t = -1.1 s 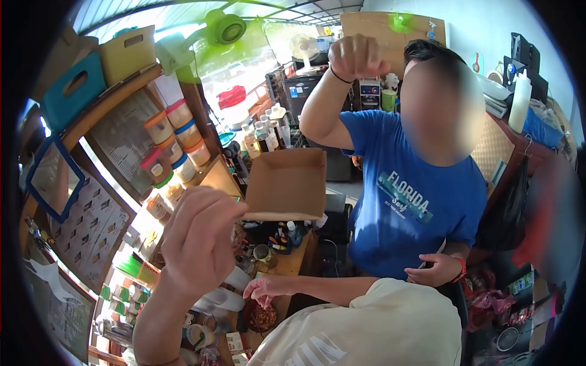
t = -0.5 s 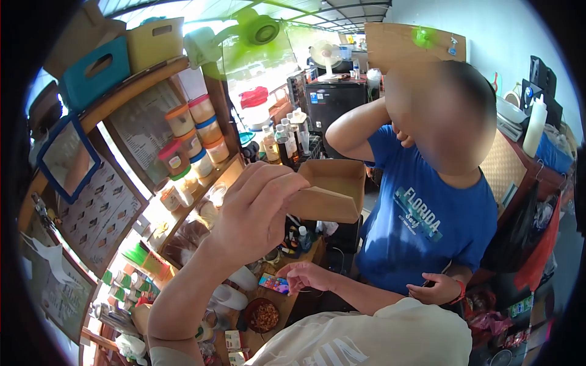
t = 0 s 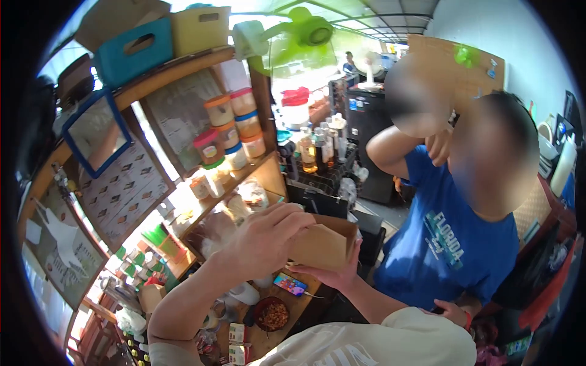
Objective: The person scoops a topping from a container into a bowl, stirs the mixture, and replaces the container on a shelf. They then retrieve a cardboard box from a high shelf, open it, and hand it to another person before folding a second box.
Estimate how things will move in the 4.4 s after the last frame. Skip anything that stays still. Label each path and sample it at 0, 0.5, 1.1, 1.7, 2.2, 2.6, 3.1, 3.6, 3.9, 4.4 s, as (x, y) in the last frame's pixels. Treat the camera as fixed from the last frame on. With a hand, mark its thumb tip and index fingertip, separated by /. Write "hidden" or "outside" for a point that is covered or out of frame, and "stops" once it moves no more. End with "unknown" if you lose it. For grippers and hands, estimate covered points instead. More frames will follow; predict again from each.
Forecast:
brown cardboard takeout box: (323, 244) (307, 252) (317, 265) (375, 227) (372, 242) (369, 251) (322, 301) (325, 301) (347, 295) (368, 286)
brown cardboard takeout box: (119, 18) (106, 12) hidden (273, 148) (293, 177) (419, 155) (419, 155) (419, 155) (419, 155) hidden
left hand: (301, 231)/(310, 222) (131, 22)/(121, 8) outside (296, 248)/(313, 231) (315, 256)/(328, 247) (331, 219)/(338, 198) (316, 296)/(313, 292) (322, 328)/(321, 325) (336, 318)/(332, 323) (365, 309)/(356, 307)
right hand: (365, 238)/(317, 224) (344, 245)/(306, 240) (352, 253)/(318, 250) (414, 230)/(380, 214) (405, 243)/(371, 227) (400, 253)/(372, 239) (351, 280)/(335, 290) (330, 334)/(333, 327) (348, 315)/(361, 313) (368, 283)/(374, 288)

